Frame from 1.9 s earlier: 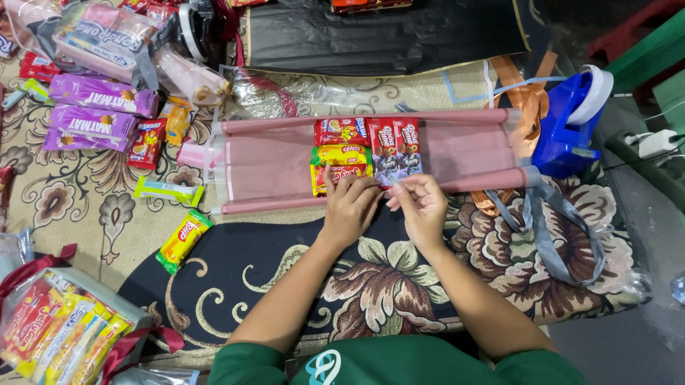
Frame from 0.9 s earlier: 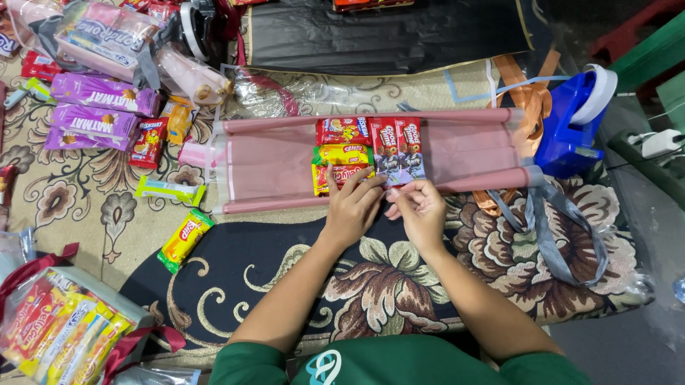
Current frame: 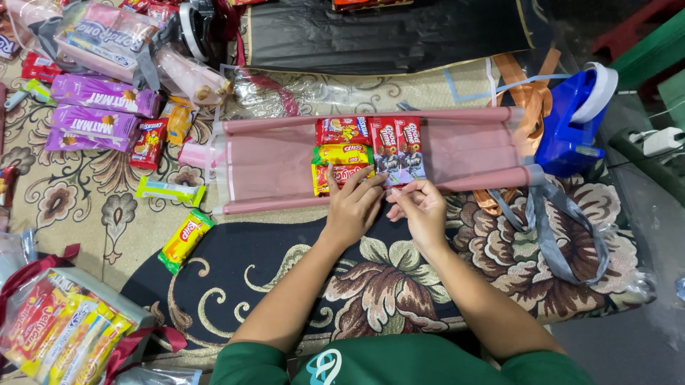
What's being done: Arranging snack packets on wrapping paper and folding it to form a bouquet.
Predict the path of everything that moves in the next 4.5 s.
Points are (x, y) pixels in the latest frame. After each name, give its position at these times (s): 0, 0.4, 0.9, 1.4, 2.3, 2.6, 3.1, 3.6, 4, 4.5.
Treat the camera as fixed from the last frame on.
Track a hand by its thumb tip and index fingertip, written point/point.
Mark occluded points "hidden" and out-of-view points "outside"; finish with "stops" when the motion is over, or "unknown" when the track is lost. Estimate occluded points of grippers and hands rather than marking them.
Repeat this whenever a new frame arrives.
left hand: (382, 193)/(382, 193) (383, 192)/(381, 192) (383, 193)/(382, 192) (380, 192)/(382, 191) (380, 193)/(382, 191) (376, 191)/(376, 184) (403, 212)/(405, 177) (361, 197)/(358, 183) (371, 197)/(366, 185) (371, 197)/(366, 186)
right hand: (395, 190)/(404, 190) (393, 193)/(403, 192) (391, 197)/(402, 195) (391, 197)/(406, 193) (389, 198)/(413, 189) (415, 187)/(435, 180) (586, 148)/(594, 149) (595, 141)/(597, 145) (588, 136)/(589, 140) (596, 152)/(595, 162)

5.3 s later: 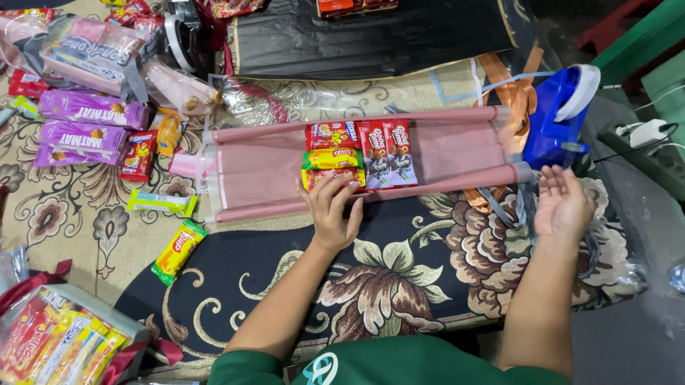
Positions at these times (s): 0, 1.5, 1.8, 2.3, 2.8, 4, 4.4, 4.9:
left hand: (361, 199)/(356, 187) (343, 199)/(329, 165) (350, 202)/(336, 164) (341, 203)/(327, 164) (315, 216)/(301, 165) (311, 205)/(316, 184) stops
right hand: (565, 173)/(561, 171) (543, 171)/(547, 171) (563, 170)/(562, 173) (399, 175)/(401, 170) (325, 209)/(323, 195) (324, 214)/(324, 194) (320, 210)/(328, 206) (323, 208)/(327, 209)

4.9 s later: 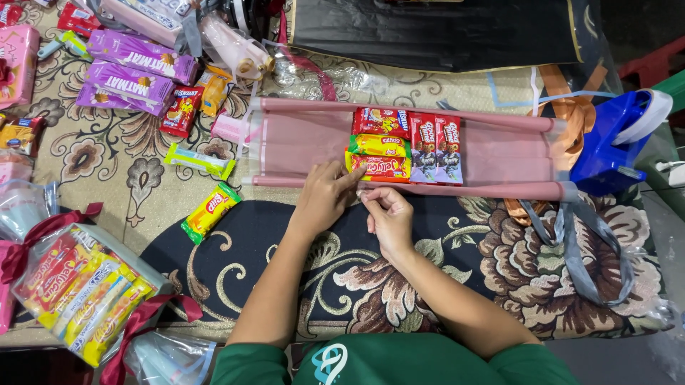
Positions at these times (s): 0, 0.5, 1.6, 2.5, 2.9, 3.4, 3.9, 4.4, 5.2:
pink wrapping paper with rolled edges: (410, 149) (410, 150) (411, 150) (410, 151) (396, 156) (383, 164) stops
bundle of red and yellow snack packets: (406, 147) (406, 147) (407, 146) (405, 147) (394, 152) (383, 160) stops
left hand: (351, 189)/(364, 173) (349, 189)/(363, 173) (351, 189)/(363, 172) (348, 191)/(349, 149) (333, 199)/(335, 145) (371, 210)/(360, 146) (383, 192)/(371, 151) (371, 178)/(346, 140) (398, 176)/(383, 140)
right hand: (363, 195)/(368, 196) (362, 196)/(360, 192) (363, 207)/(358, 192) (452, 155)/(471, 141) (437, 160)/(448, 152) (427, 164)/(440, 150) (424, 167)/(435, 152) (421, 166)/(434, 144) (437, 158)/(443, 139)

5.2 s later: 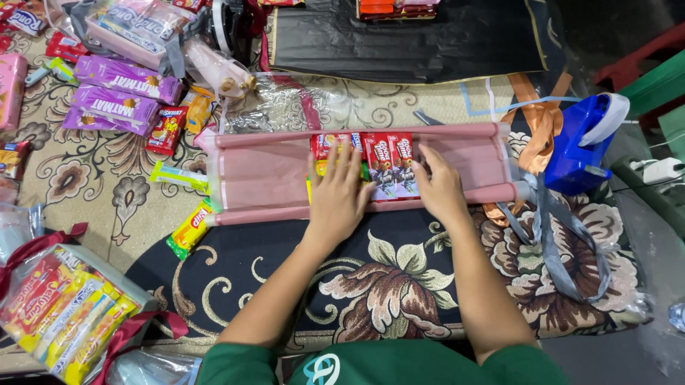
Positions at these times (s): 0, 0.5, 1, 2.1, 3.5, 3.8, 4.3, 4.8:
left hand: (376, 182)/(360, 149) (421, 170)/(408, 137) (421, 169)/(408, 137) (413, 163)/(416, 137) (426, 210)/(431, 191) (422, 210)/(423, 194) (423, 205)/(422, 198) (421, 204)/(420, 197)
right hand: (414, 163)/(419, 146) (422, 144)/(413, 132) (479, 146)/(486, 130) (508, 155)/(513, 146) (513, 166)/(511, 153) (514, 165)/(510, 152) (546, 147)/(535, 149) (518, 151)/(505, 143)

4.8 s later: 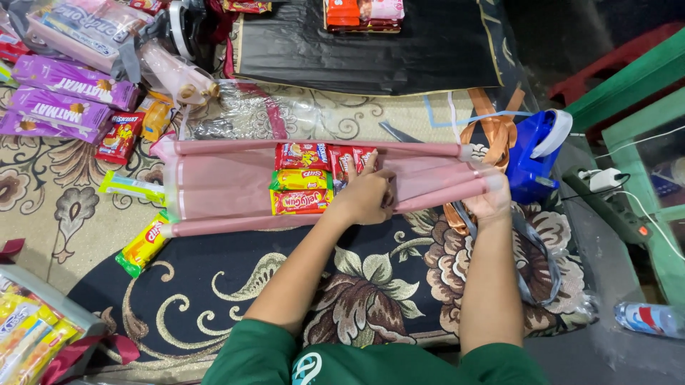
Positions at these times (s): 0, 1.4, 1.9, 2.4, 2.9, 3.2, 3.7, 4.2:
left hand: (386, 214)/(386, 207) (390, 182)/(390, 170) (389, 179)/(389, 176) stops
right hand: (477, 162)/(465, 155) (450, 216)/(442, 209) (431, 190)/(427, 181) (459, 221)/(462, 225) (389, 213)/(387, 209) (393, 206)/(385, 209) (406, 203)/(402, 190) (399, 195)/(400, 189)

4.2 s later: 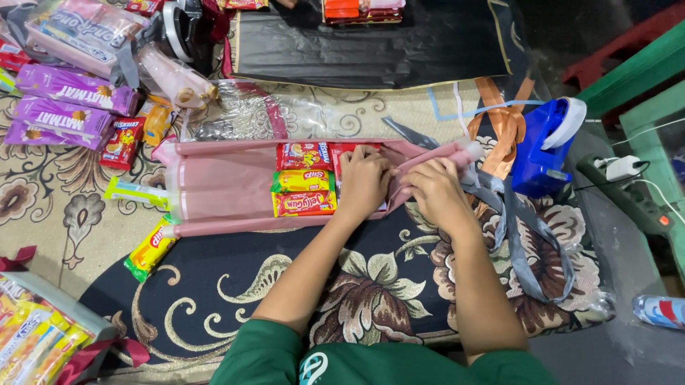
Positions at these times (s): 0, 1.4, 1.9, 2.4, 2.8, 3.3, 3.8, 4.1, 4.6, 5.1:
right hand: (404, 192)/(404, 185) (400, 183)/(401, 181) (399, 180)/(408, 171) (410, 175)/(416, 167) (454, 170)/(470, 142) (466, 149)/(483, 154) (401, 191)/(408, 186) (396, 190)/(407, 189) (411, 175)/(422, 174) (421, 173)/(464, 153)

